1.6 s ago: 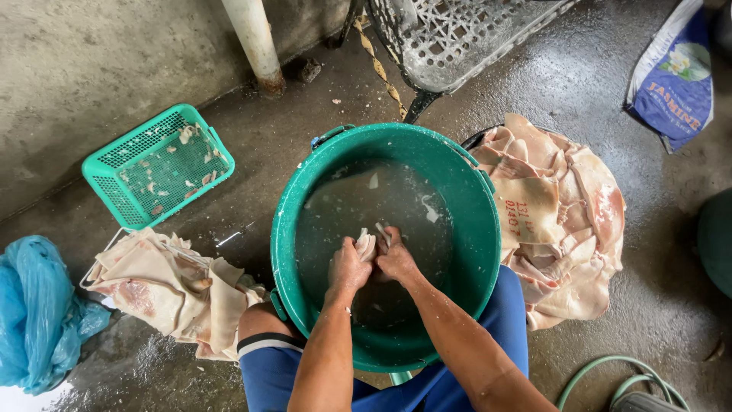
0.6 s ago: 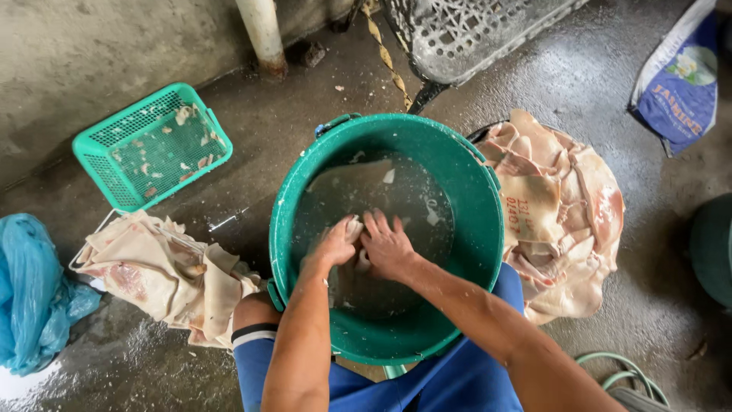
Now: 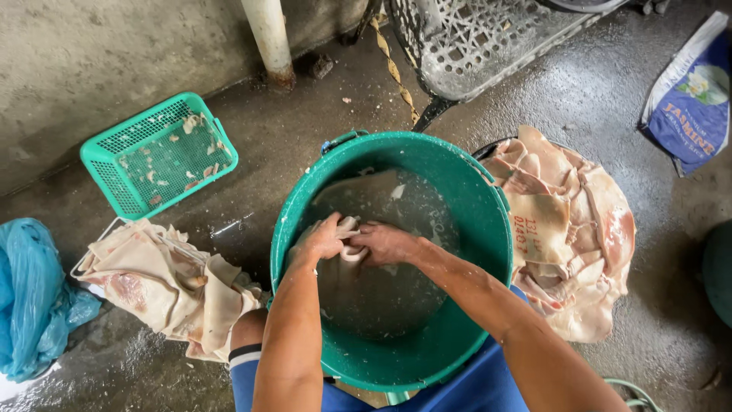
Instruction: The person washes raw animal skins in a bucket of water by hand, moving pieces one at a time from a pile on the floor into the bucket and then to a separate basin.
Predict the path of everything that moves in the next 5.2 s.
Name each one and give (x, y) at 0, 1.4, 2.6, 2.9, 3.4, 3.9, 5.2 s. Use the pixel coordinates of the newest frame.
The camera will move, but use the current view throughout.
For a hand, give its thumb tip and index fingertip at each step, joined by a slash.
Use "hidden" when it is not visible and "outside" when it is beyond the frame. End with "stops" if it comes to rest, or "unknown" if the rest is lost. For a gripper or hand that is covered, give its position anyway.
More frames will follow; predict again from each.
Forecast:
folded bunch of pale pink animal skins: (350, 240) (341, 251) (375, 227) (389, 230) (353, 253) (342, 252) (376, 218)
left hand: (336, 237)/(338, 214) (326, 221)/(343, 207) (354, 240)/(347, 208) (357, 247)/(354, 213) (325, 234)/(332, 233) (338, 249)/(317, 245) (360, 203)/(340, 191)
right hand: (363, 261)/(354, 241) (356, 277)/(361, 227) (402, 248)/(392, 233) (423, 249)/(408, 222) (379, 255)/(379, 245) (352, 242)/(358, 235) (402, 236)/(401, 228)

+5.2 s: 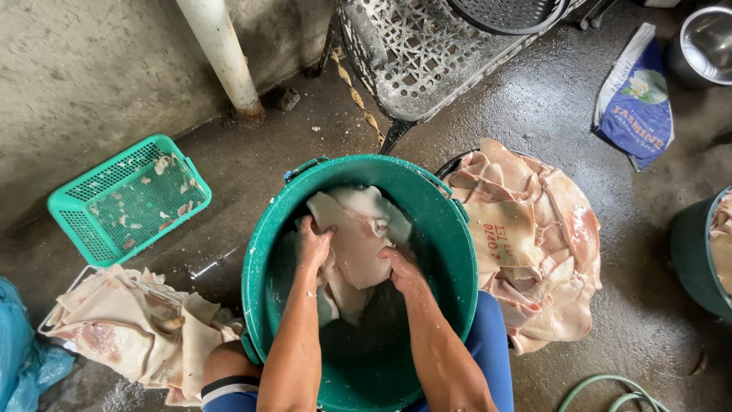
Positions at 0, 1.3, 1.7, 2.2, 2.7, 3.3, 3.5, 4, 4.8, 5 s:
folded bunch of pale pink animal skins: (352, 240) (352, 274) (344, 257) (360, 264) (330, 271) (361, 242) (354, 240) (349, 247) (370, 221) (350, 246)
left hand: (335, 227)/(315, 217) (343, 266)/(341, 265) (338, 262)/(328, 256) (350, 268)/(333, 249) (329, 285)/(309, 280) (353, 264)/(354, 252) (363, 265)/(355, 255) (325, 262)/(323, 260) (332, 264)/(321, 259) (334, 267)/(335, 271)
right hand: (380, 255)/(379, 247) (360, 240)/(366, 237) (376, 237)/(374, 243) (366, 254)/(366, 251) (346, 262)/(350, 253) (371, 240)/(374, 240) (379, 232)/(380, 231) (392, 246)/(393, 249) (387, 218)/(393, 214) (360, 232)/(365, 234)

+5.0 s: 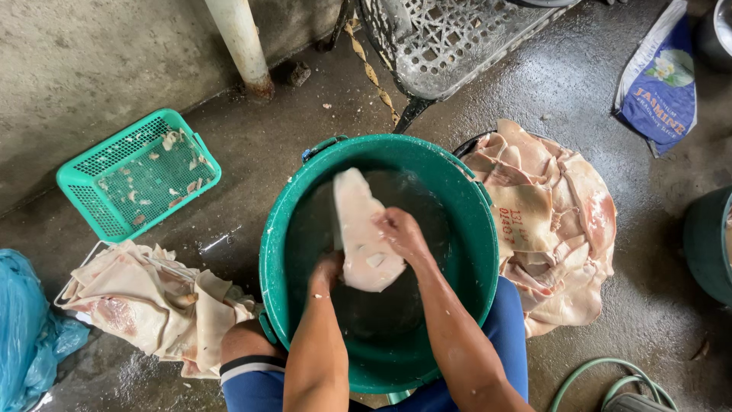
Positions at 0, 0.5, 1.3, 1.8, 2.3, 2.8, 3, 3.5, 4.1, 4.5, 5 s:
folded bunch of pale pink animal skins: (366, 232) (383, 253) (349, 222) (360, 237) (363, 268) (363, 201) (397, 191) (377, 260) (374, 258) (423, 238) (401, 233)
left hand: (347, 252)/(347, 256) (369, 263)/(359, 253) (329, 238)/(347, 234) (337, 256)/(338, 258) (348, 256)/(344, 255) (363, 236)/(355, 221) (391, 246)/(376, 218) (376, 294)/(367, 277) (375, 288)/(360, 278) (409, 268)/(400, 246) (389, 267)/(378, 254)
right hand: (376, 219)/(382, 221) (388, 268)/(391, 267) (340, 275)/(341, 255) (379, 246)/(381, 240) (375, 259)/(381, 248) (375, 241)/(372, 230) (407, 244)/(407, 216) (395, 291)/(393, 273) (390, 282)/(392, 263) (440, 261)/(447, 237) (417, 267)/(419, 246)

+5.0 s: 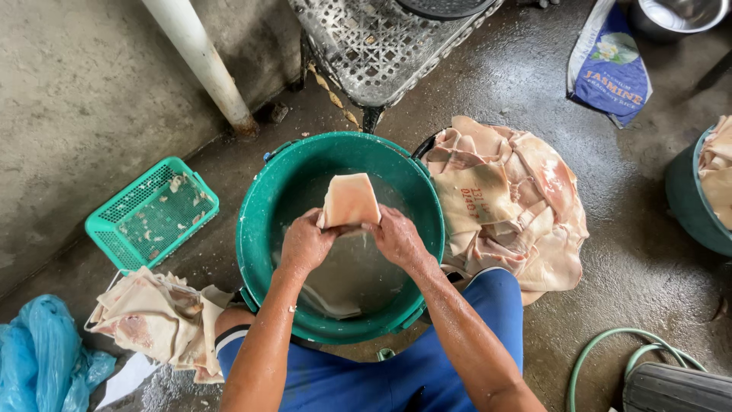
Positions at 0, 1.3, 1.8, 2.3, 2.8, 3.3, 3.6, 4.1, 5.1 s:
folded bunch of pale pink animal skins: (350, 201) (548, 236) (558, 215) (553, 228) (560, 219) (539, 243) stops
stack of whitish animal skins: (345, 275) (345, 275) (345, 275) (345, 275) (345, 275) (345, 275) (345, 275) (349, 284) (338, 248)
left hand: (341, 228)/(332, 220) (553, 229)/(552, 219) (576, 205)/(580, 187) (551, 234)/(561, 212) (551, 226)/(560, 217) (505, 177)/(513, 165) (356, 200)/(355, 186) (311, 279)/(306, 282) (324, 270)/(320, 269)
right hand: (366, 227)/(366, 210) (538, 245)/(545, 241) (564, 225)/(565, 227) (545, 240)/(560, 243) (557, 227)/(561, 228) (507, 173)/(510, 170) (360, 200)/(364, 193) (361, 271)/(377, 261) (353, 229)/(371, 219)

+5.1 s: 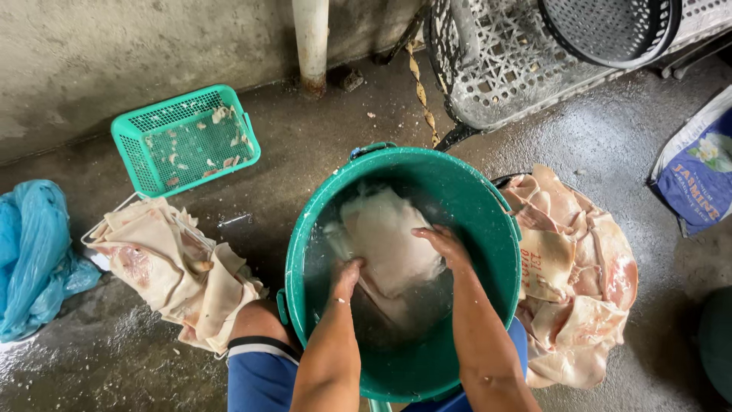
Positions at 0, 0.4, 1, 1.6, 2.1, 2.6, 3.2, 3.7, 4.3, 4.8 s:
stack of whitish animal skins: (387, 243) (372, 237) (373, 239) (393, 234) (395, 248) (400, 259) (366, 233) (411, 255) (396, 260) (400, 265)
left hand: (363, 258)/(355, 253) (358, 245)/(358, 247) (344, 231)/(351, 231) (363, 214)/(362, 213) (376, 218)/(371, 214) (385, 221)/(386, 225) (337, 236)/(352, 232) (385, 251)/(400, 261) (375, 255)/(371, 250) (373, 246)/(383, 248)
right hand: (416, 233)/(431, 226) (396, 237)/(404, 217) (400, 260)/(401, 249) (422, 260)/(417, 251) (421, 277)/(410, 266) (414, 268)/(395, 266) (386, 243)/(382, 245) (411, 227)/(411, 225) (401, 239)/(407, 228) (397, 236)/(398, 234)

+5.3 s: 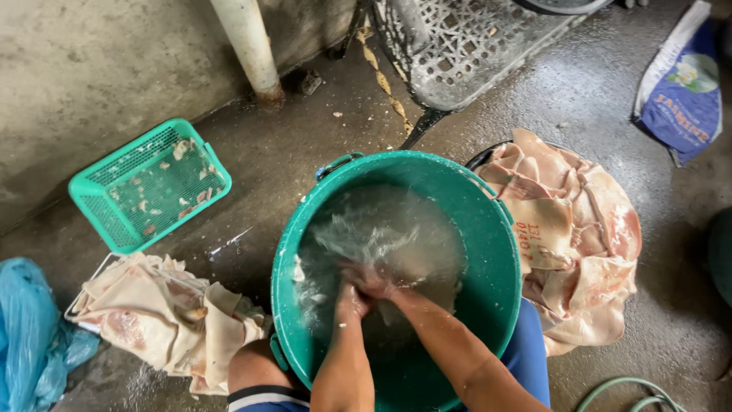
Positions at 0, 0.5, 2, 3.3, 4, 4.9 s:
stack of whitish animal skins: (383, 257) (405, 265) (410, 254) (390, 257) (399, 246) (406, 267)
left hand: (353, 262)/(369, 259) (376, 250)/(379, 249) (376, 248)/(378, 244) (355, 264)/(364, 263) (384, 271)/(380, 272) (400, 277)/(400, 263)
right hand: (345, 272)/(339, 261) (436, 246)/(449, 223) (427, 258)/(430, 252) (334, 287)/(330, 269) (408, 270)/(414, 265) (420, 288)/(409, 278)

